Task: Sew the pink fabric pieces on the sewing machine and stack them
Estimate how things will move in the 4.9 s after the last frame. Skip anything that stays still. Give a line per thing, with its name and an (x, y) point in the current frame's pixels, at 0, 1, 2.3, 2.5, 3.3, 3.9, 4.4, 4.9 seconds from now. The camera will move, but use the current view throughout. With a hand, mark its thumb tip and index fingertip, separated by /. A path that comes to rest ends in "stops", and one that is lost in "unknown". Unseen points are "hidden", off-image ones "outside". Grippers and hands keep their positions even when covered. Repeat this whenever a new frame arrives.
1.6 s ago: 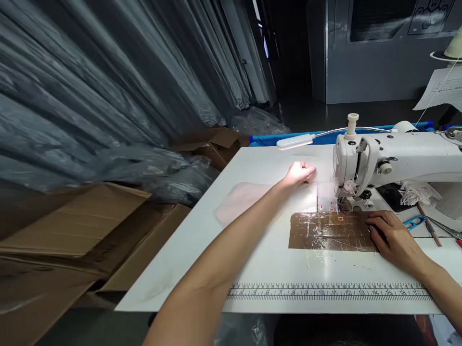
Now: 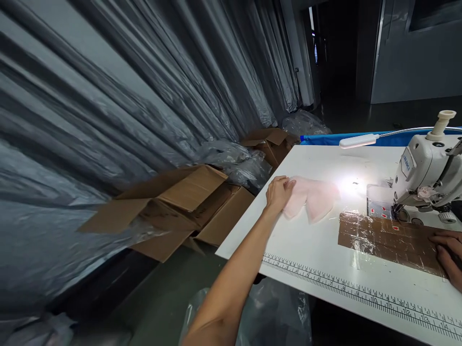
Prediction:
sheer pink fabric piece: (292, 195) (384, 242) (405, 237) (388, 232) (378, 231) stops
left hand: (292, 183)/(294, 183) (375, 254)/(387, 254) (392, 254)/(390, 238) (388, 246)/(380, 217) (373, 224)/(359, 203) (377, 226)/(361, 207) (375, 225)/(361, 207) (370, 213)/(367, 205)
right hand: (437, 248)/(429, 239) (414, 249)/(396, 265) (417, 239)/(424, 239) (386, 225)/(384, 222) (403, 236)/(387, 226) (409, 238)/(390, 228) (409, 239)/(391, 230) (407, 249)/(388, 242)

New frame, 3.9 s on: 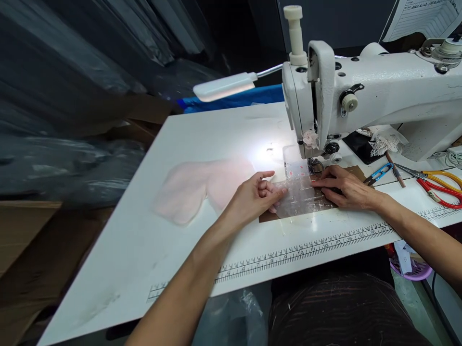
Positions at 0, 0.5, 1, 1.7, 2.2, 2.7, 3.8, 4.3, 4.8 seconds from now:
sheer pink fabric piece: (296, 194) (297, 195) (293, 195) (305, 192) (305, 193) (305, 193) (307, 190) (305, 187) (305, 183)
left hand: (291, 190)/(278, 175) (290, 190)/(277, 175) (282, 180)/(279, 172) (306, 181)/(307, 169) (306, 182)/(310, 169) (307, 182)/(309, 168) (306, 191)/(308, 185) (308, 185)/(307, 178) (308, 179)/(307, 170)
right hand: (322, 189)/(307, 186) (322, 190)/(308, 188) (323, 199)/(307, 200) (321, 191)/(307, 184) (321, 192)/(306, 184) (321, 191)/(307, 183) (320, 190)/(307, 182) (320, 189)/(308, 183) (321, 188)/(307, 179)

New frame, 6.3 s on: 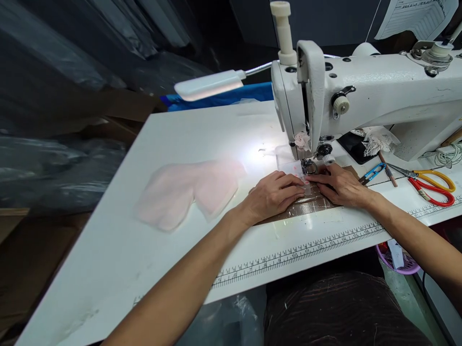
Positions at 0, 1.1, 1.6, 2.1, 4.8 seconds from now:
sheer pink fabric piece: (299, 180) (294, 170) (290, 163) (287, 158) hidden
left hand: (302, 191)/(303, 193) (298, 196)/(304, 184) (299, 194)/(303, 176) (300, 193)/(301, 173) (226, 132)/(221, 128)
right hand: (317, 184)/(303, 178) (314, 187)/(303, 180) (313, 185)/(302, 179) (319, 157)/(323, 172) unknown

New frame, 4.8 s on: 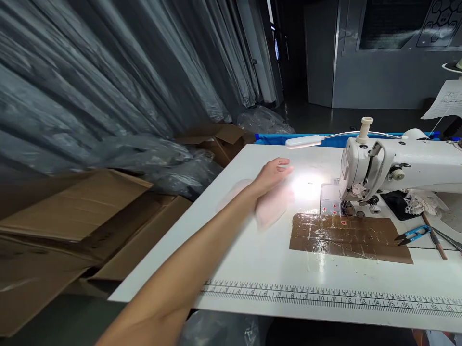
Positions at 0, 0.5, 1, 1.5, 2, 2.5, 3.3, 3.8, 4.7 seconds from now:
sheer pink fabric piece: hidden (242, 201) (267, 208) (342, 246) (342, 230) (335, 226) (333, 229) stops
left hand: (292, 167)/(289, 164) (244, 187)/(245, 187) (266, 200)/(269, 201) (336, 241)/(339, 225) (326, 221)/(325, 213) (334, 233)/(330, 216) (327, 227)/(321, 212) stops

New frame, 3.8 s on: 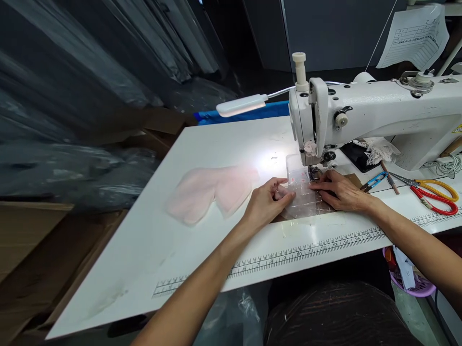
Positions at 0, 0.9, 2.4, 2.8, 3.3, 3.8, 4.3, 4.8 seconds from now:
sheer pink fabric piece: (302, 197) (301, 197) (305, 195) (305, 196) (305, 197) (307, 194) (305, 188) (298, 183)
left hand: (294, 193)/(289, 182) (294, 194)/(289, 183) (305, 187)/(309, 176) (306, 188)/(310, 177) (307, 187)/(309, 186) (306, 195)/(309, 188) (308, 186)/(308, 179) (293, 165)/(297, 164)
right hand: (319, 192)/(307, 189) (323, 200)/(308, 202) (320, 195)/(308, 192) (320, 194)/(307, 192) (321, 194)/(308, 192) (320, 193)/(308, 188) (320, 191)/(308, 187) (330, 180)/(318, 178)

